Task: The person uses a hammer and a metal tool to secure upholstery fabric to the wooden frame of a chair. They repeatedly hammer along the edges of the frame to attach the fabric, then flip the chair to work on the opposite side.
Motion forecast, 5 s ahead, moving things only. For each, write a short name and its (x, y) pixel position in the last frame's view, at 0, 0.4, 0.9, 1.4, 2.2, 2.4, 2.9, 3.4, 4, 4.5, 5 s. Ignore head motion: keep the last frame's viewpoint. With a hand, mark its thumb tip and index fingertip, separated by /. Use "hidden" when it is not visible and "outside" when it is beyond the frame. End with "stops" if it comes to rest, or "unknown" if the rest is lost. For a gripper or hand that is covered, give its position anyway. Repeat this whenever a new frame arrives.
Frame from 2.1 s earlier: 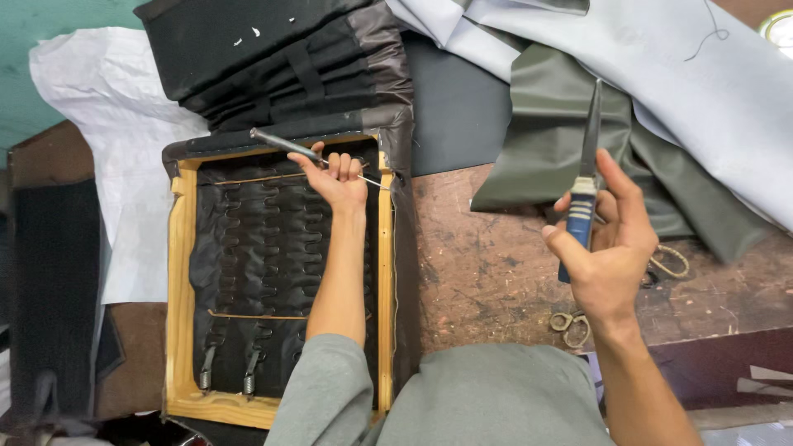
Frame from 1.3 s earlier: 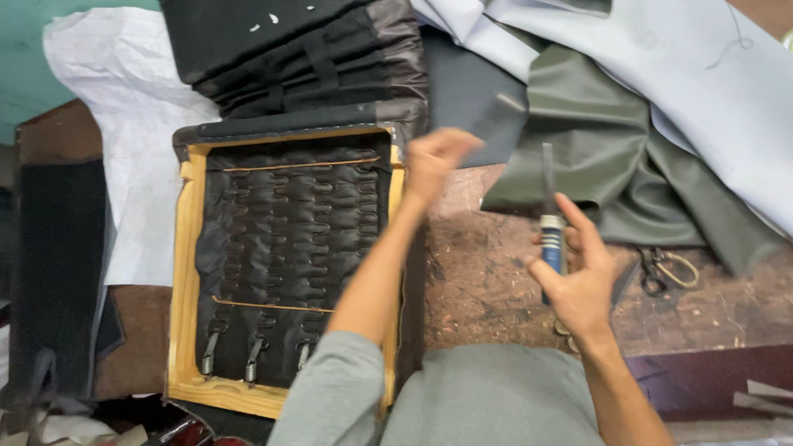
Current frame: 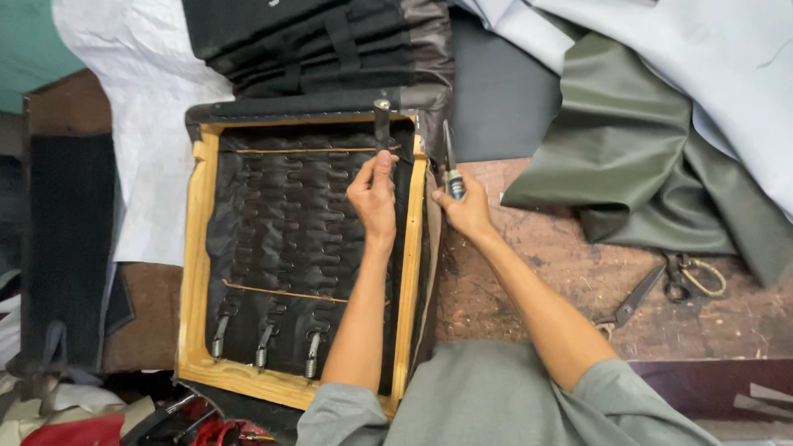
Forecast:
screwdriver with dark metal handle: (383, 144) (378, 145) (391, 135) (400, 118) (384, 117) (395, 115) (400, 117) (413, 124) (468, 128) (501, 138) (503, 155)
blue-handled long-nose pliers: (454, 178) (461, 182) (462, 183) (462, 186) (457, 192) (466, 179) (465, 189) (467, 197) (466, 227) (561, 185) (648, 164)
left hand: (384, 157)/(395, 160) (379, 155)/(390, 157) (387, 142)/(407, 155) (390, 122)/(417, 134) (369, 119)/(401, 122) (382, 117)/(408, 123) (382, 112)/(410, 119) (391, 126)/(421, 125) (467, 128)/(476, 142) (506, 135)/(499, 155) (517, 152)/(487, 168)
right hand: (433, 195)/(441, 174) (441, 199)/(449, 174) (443, 200)/(452, 173) (443, 203)/(452, 176) (439, 201)/(459, 177) (444, 187)/(466, 166) (449, 191)/(470, 172) (452, 200)/(469, 178) (456, 230)/(465, 211) (538, 215)/(577, 169) (636, 188)/(681, 116)

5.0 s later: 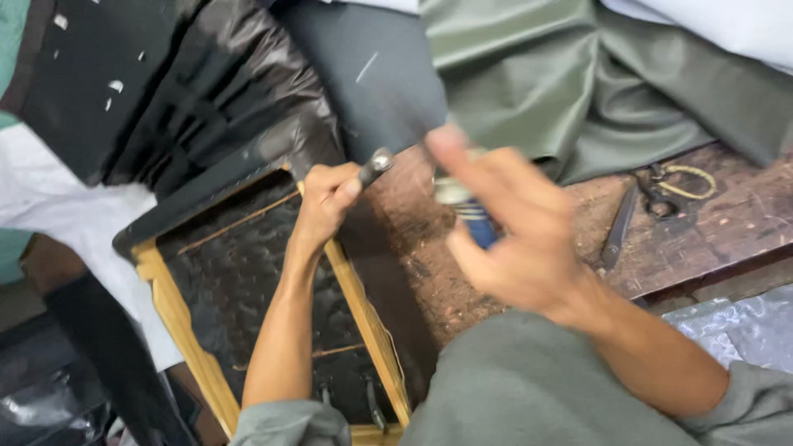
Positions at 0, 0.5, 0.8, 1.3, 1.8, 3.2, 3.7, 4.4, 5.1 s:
screwdriver with dark metal handle: (359, 177) (358, 176) (232, 181) (256, 209) (276, 154) (258, 166) (309, 207) (318, 214) (319, 218)
blue-handled long-nose pliers: (452, 191) (419, 201) (535, 159) (528, 178) (433, 227) (401, 226) (396, 232) (390, 249) (394, 241)
left hand: (363, 175)/(357, 191) (351, 180)/(371, 187) (194, 194)/(249, 183) (219, 225)/(251, 199) (259, 164)/(306, 157) (286, 171)/(275, 193) (340, 208)/(330, 221) (342, 212)/(333, 224) (339, 212)/(335, 227)
right hand: (464, 212)/(452, 122) (442, 220)/(415, 132) (502, 212)/(554, 101) (500, 226)/(538, 129) (429, 256)/(422, 206) (404, 249)/(389, 221) (399, 252)/(386, 221) (386, 265)/(377, 243) (387, 251)/(381, 252)

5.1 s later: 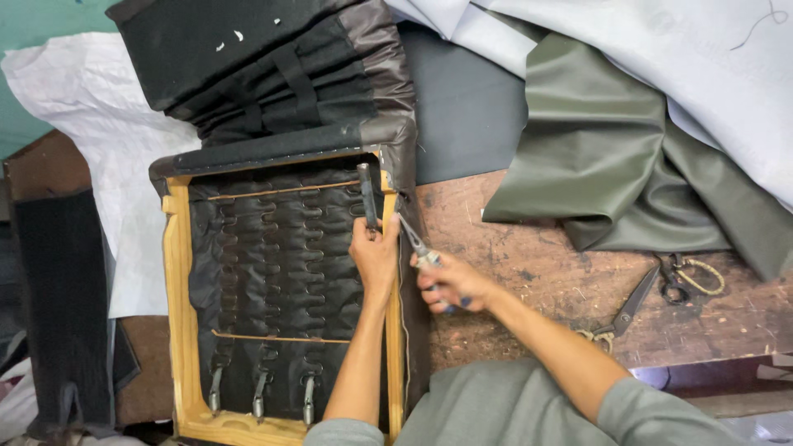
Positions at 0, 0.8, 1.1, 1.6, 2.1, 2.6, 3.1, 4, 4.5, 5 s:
screwdriver with dark metal handle: (370, 217) (372, 219) (374, 218) (374, 213) (373, 209) (372, 207) (371, 211) (343, 182) (391, 158) (358, 191)
blue-handled long-nose pliers: (428, 260) (429, 256) (439, 264) (472, 260) (426, 250) (430, 244) (426, 243) (499, 286) (494, 289) (501, 294)
left hand: (391, 217)/(381, 230) (386, 216)/(382, 232) (391, 215)/(384, 229) (400, 215)/(370, 217) (393, 212)/(372, 214) (393, 214)/(375, 214) (394, 217)/(376, 215) (361, 185)/(367, 195) (418, 151)/(400, 178) (392, 175)/(374, 199)
right hand: (420, 267)/(411, 267) (421, 265)/(416, 249) (443, 267)/(427, 269) (464, 276)/(467, 247) (418, 265)/(410, 239) (420, 261)/(410, 236) (414, 250)/(406, 250) (489, 301)/(484, 285) (491, 303)/(486, 287) (499, 307)/(493, 291)

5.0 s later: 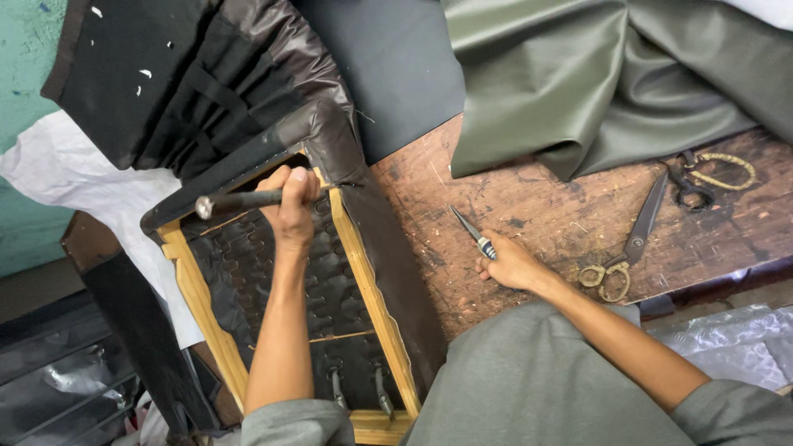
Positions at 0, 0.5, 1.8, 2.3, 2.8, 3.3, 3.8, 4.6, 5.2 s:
screwdriver with dark metal handle: (270, 197) (332, 211) (251, 220) (293, 180) (310, 197) (311, 200) (323, 204) (343, 213) (352, 222)
blue-handled long-nose pliers: (483, 244) (467, 245) (454, 216) (447, 240) (390, 221) (382, 220) (455, 226) (517, 245) (517, 245)
left hand: (299, 170)/(293, 198) (352, 178)/(337, 203) (243, 195)/(261, 219) (324, 186)/(318, 191) (337, 200)/(319, 199) (335, 201)/(321, 203) (339, 201)/(324, 201) (347, 213)/(341, 204) (354, 228)/(346, 213)
right hand: (483, 259)/(476, 242) (466, 268)/(456, 203) (451, 258)/(444, 183) (452, 268)/(439, 223) (407, 236)/(376, 200) (395, 233)/(369, 200) (452, 249)/(450, 206) (515, 268)/(514, 232) (513, 268)/(514, 233)

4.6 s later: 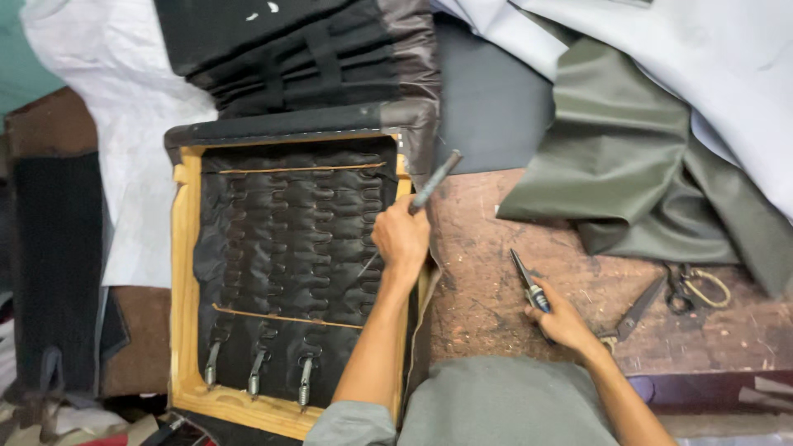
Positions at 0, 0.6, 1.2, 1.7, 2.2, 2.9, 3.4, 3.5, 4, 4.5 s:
screwdriver with dark metal handle: (415, 206) (419, 217) (384, 118) (426, 126) (431, 136) (427, 156) (412, 146) (398, 143) (436, 145) (441, 141)
blue-handled long-nose pliers: (534, 292) (535, 292) (531, 292) (531, 293) (559, 233) (507, 171) (575, 198) (619, 187) (602, 199) (597, 203)
left hand: (420, 207)/(415, 198) (420, 223)/(415, 208) (414, 113)/(393, 147) (451, 126)/(430, 151) (455, 145)/(427, 160) (451, 161)/(425, 172) (441, 151)/(410, 171) (436, 145)/(403, 167) (459, 151)/(429, 167) (462, 150)/(431, 165)
right hand: (528, 312)/(534, 280) (528, 311)/(533, 281) (526, 310)/(530, 276) (527, 311)/(531, 279) (560, 276)/(569, 210) (515, 211)/(512, 144) (550, 216)/(601, 152) (579, 219)/(654, 158) (575, 235)/(630, 172) (571, 237)/(620, 174)

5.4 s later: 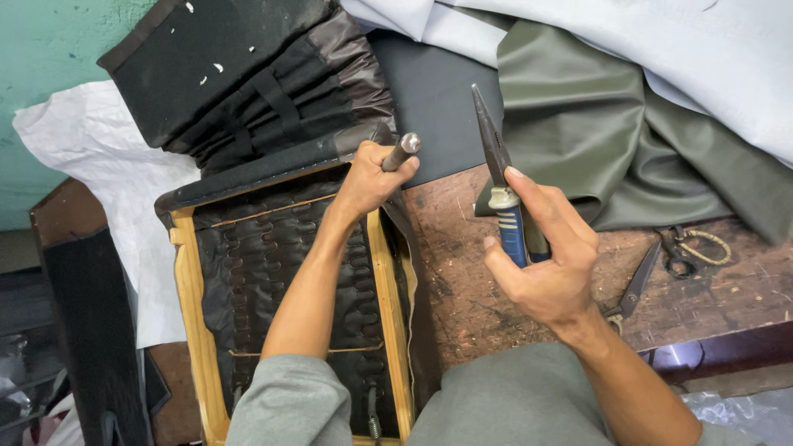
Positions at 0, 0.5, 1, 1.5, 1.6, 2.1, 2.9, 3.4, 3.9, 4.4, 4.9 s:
screwdriver with dark metal handle: (394, 157) (399, 157) (391, 153) (371, 164) (373, 161) (297, 151) (315, 193) (306, 152) (350, 204) (355, 209) (351, 210)
blue-handled long-nose pliers: (504, 197) (497, 200) (461, 183) (424, 212) (388, 184) (458, 153) (470, 232) (448, 235) (417, 201) (423, 183) (431, 210)
left hand: (415, 161)/(386, 179) (420, 161)/(392, 179) (412, 158)/(387, 174) (394, 165)/(377, 185) (391, 163)/(387, 172) (333, 146)/(322, 171) (299, 171)/(308, 192) (325, 138)/(324, 176) (379, 202)/(368, 208) (381, 200)/(373, 207) (381, 200)/(375, 206)
right hand: (496, 236)/(510, 170) (493, 239)/(506, 175) (477, 219)/(465, 149) (416, 207)/(388, 144) (405, 220)/(366, 157) (469, 219)/(459, 130) (468, 270)/(465, 216) (447, 262)/(447, 223) (430, 220)/(408, 187) (441, 198)/(408, 176) (439, 218)/(418, 215)

